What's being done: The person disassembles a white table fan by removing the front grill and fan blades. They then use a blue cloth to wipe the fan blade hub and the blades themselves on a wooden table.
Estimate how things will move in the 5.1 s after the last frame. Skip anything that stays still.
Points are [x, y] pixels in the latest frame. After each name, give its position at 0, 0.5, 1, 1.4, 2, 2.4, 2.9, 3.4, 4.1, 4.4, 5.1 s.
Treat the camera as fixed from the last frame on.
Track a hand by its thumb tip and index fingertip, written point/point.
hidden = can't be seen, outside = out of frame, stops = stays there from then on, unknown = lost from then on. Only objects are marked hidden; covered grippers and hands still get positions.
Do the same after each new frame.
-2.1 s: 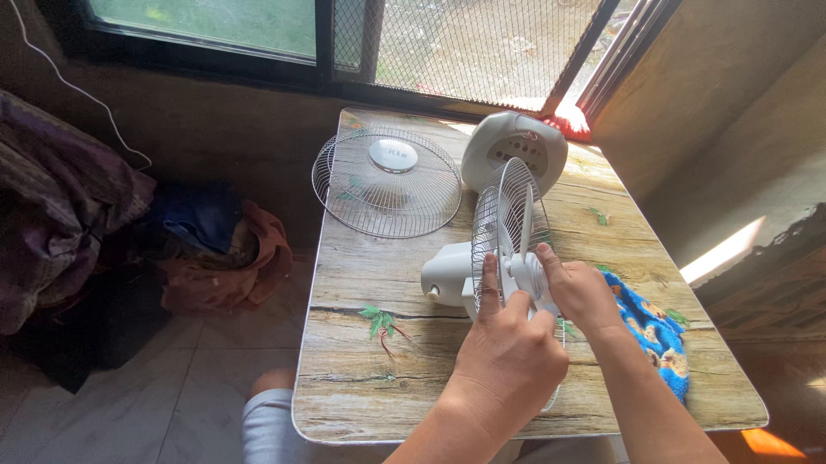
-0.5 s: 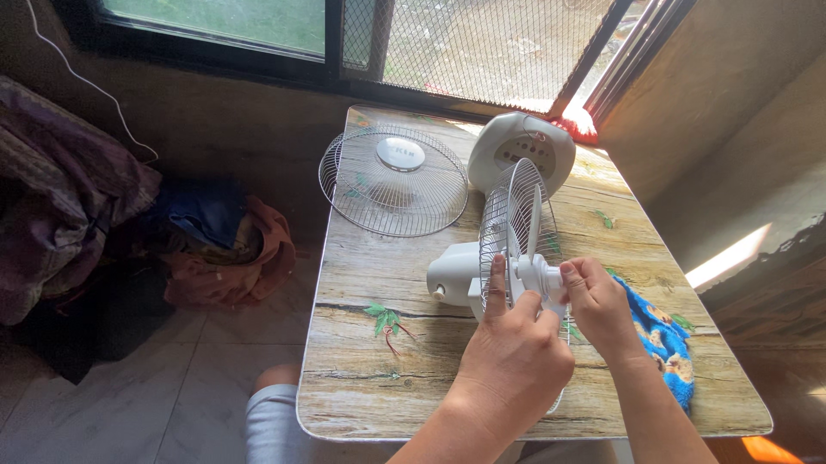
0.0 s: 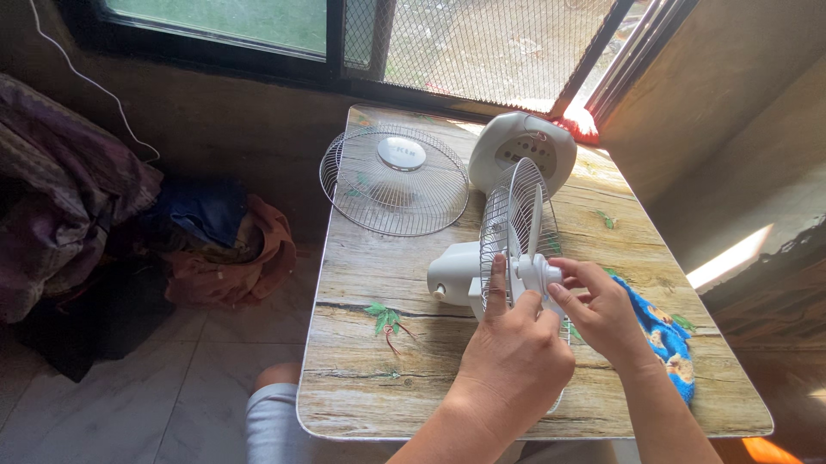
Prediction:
left hand: [541, 352]/[542, 339] [541, 353]/[540, 344] [540, 353]/[539, 343] [540, 353]/[538, 350] [537, 355]/[536, 352] [539, 357]/[538, 360] [539, 357]/[536, 359] [541, 352]/[539, 349] [539, 351]/[542, 335] [539, 354]/[539, 349] [540, 356]/[537, 359]
right hand: [551, 288]/[550, 262] [557, 297]/[556, 290] [555, 299]/[551, 287] [557, 296]/[554, 268] [559, 303]/[553, 276] [581, 286]/[561, 291] [577, 276]/[554, 271] [568, 297]/[561, 297] [559, 286]/[556, 264] [561, 280]/[560, 270] [559, 293]/[560, 264]

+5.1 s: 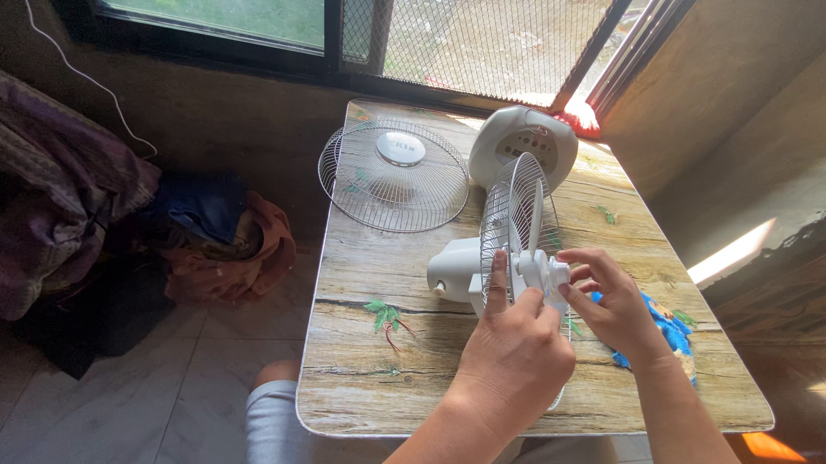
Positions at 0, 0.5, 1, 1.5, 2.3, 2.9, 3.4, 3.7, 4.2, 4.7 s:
small white blade cap nut: [559, 272] [562, 273] [561, 271] [560, 270] [572, 267] [604, 277] [608, 287] [615, 309] [590, 347] [588, 345]
left hand: [539, 351]/[536, 354] [540, 351]/[535, 356] [540, 349]/[537, 352] [541, 347]/[539, 344] [538, 350]/[535, 354] [536, 353]/[538, 353] [545, 327]/[549, 319] [551, 264]/[558, 223] [518, 251]/[463, 212] [526, 265]/[469, 229]
right hand: [558, 288]/[559, 259] [583, 254]/[575, 284] [582, 268]/[570, 284] [562, 275]/[565, 262] [576, 265]/[568, 255] [632, 275]/[593, 266] [637, 288]/[598, 272] [622, 306]/[615, 293] [587, 324]/[599, 309] [537, 304]/[538, 243]

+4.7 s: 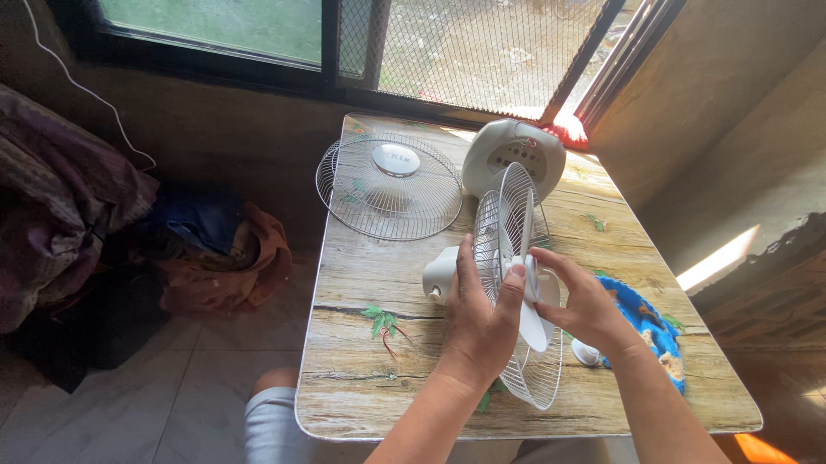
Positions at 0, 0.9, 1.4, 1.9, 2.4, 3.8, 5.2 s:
white table fan body with rear grill: [497, 247] [491, 246] [501, 246] [499, 245] [513, 227] [530, 171] [534, 168]
white three-blade fan propeller: [530, 277] [583, 262] [616, 284] [622, 286] [628, 289] [525, 316] [396, 268]
left hand: [521, 269]/[466, 235] [509, 267]/[463, 237] [529, 321]/[486, 278] [526, 345]/[496, 287] [507, 299]/[495, 258] [502, 179]/[473, 183] [408, 293]/[419, 282]
right hand: [532, 308]/[532, 248] [576, 300]/[575, 249] [641, 292]/[604, 270] [652, 302]/[610, 276] [655, 308]/[610, 280] [549, 333]/[510, 321] [579, 348]/[587, 326]

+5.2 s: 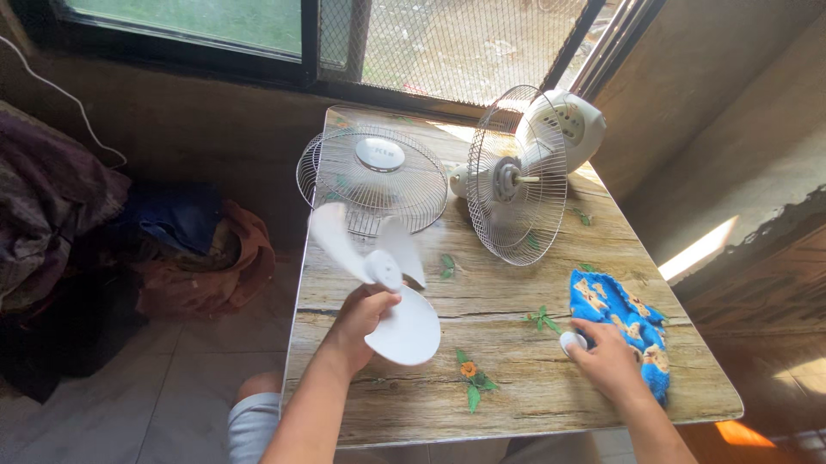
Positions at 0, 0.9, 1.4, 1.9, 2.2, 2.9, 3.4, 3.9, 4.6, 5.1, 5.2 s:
white table fan body with rear grill: [519, 168] [519, 168] [519, 168] [519, 168] [519, 168] [519, 168] [519, 165] [548, 173] [591, 194] stops
white three-blade fan propeller: [383, 272] [386, 278] [377, 285] [378, 286] [373, 290] stops
small white blade cap nut: [573, 343] [514, 341] [503, 340] stops
blue patterned cloth: [623, 322] [623, 322] [623, 322] [625, 318] [609, 322] [556, 319] stops
left hand: [397, 296]/[408, 284] [403, 300]/[391, 300] [380, 308]/[376, 303] [354, 315]/[315, 305] [370, 327]/[338, 296] [514, 375]/[520, 339] [512, 373]/[517, 338] [513, 373]/[517, 340] [512, 373]/[517, 340] [425, 230]/[419, 205] [383, 203]/[365, 181]
right hand: [569, 345]/[576, 323] [509, 347]/[512, 326] [571, 322]/[576, 303] [606, 347]/[614, 326] [592, 352]/[595, 336] [538, 337]/[550, 311] [475, 235]/[481, 209] [579, 252]/[582, 242] [654, 283]/[684, 268] [484, 327]/[486, 301] [453, 344]/[452, 313]

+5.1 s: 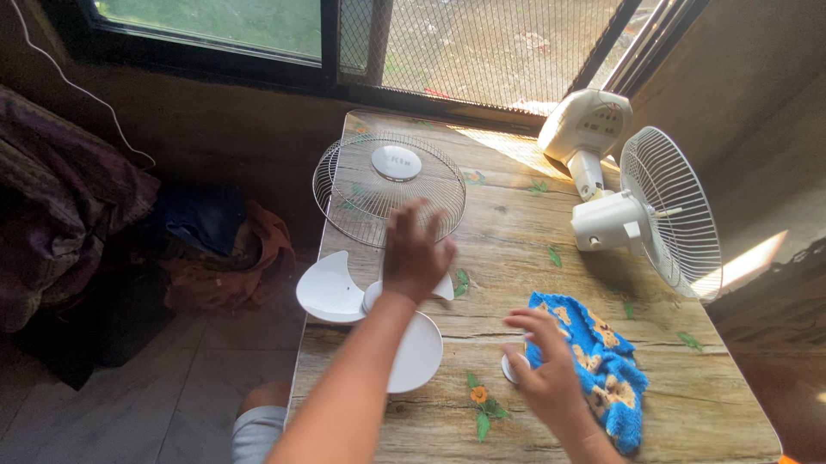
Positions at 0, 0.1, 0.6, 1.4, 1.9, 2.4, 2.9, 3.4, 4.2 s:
round wire front grill: [388, 191] [388, 191] [391, 188] [399, 165] [459, 190] [615, 205] [497, 151] [405, 174] [398, 179]
round white grill logo plate: [396, 162] [396, 162] [396, 162] [417, 135] [500, 174] [595, 259] [598, 322] [590, 336] [553, 268]
left hand: [446, 241]/[440, 215] [402, 210]/[384, 186] [328, 194]/[299, 210] [349, 158]/[343, 158] [434, 180]/[422, 166] [581, 235]/[589, 204] [489, 193]/[506, 191] [410, 212]/[419, 214] [457, 219]/[451, 214]
right hand: [505, 348]/[508, 321] [471, 365]/[471, 332] [448, 380]/[439, 347] [451, 372]/[444, 344] [553, 249]/[551, 238] [649, 235]/[589, 232] [623, 310]/[588, 292] [616, 328]/[586, 306] [574, 259]/[560, 248]

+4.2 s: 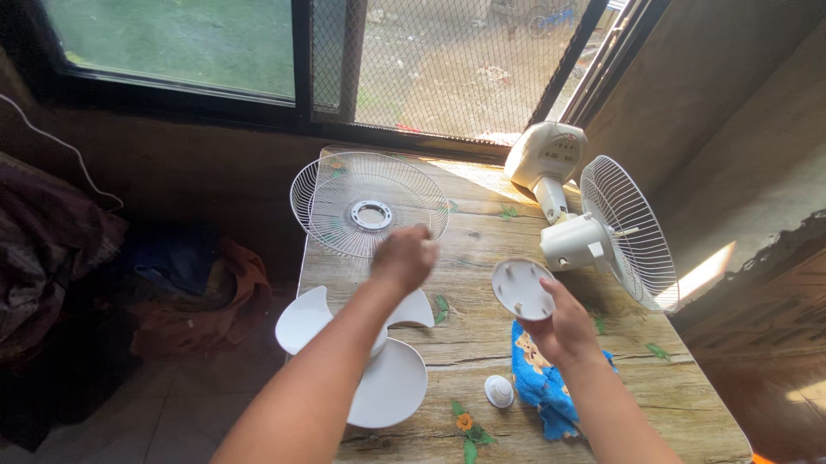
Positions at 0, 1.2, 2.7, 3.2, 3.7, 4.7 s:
small white blade cap nut: [498, 391] [498, 391] [502, 374] [501, 370] stops
round white grill logo plate: [524, 289] [362, 242] stops
blue patterned cloth: [546, 383] [546, 383] [529, 374] [522, 372] [517, 366] [523, 374]
left hand: [433, 246]/[428, 241] [405, 263]/[391, 248] [510, 390]/[500, 354] [510, 390]/[504, 355] [505, 384]/[501, 356] [507, 385]/[493, 349]
right hand: [545, 279]/[531, 270] [539, 377]/[539, 361] [521, 372]/[515, 358] [522, 372]/[514, 352] [530, 357]/[524, 345] [520, 369]/[509, 368]

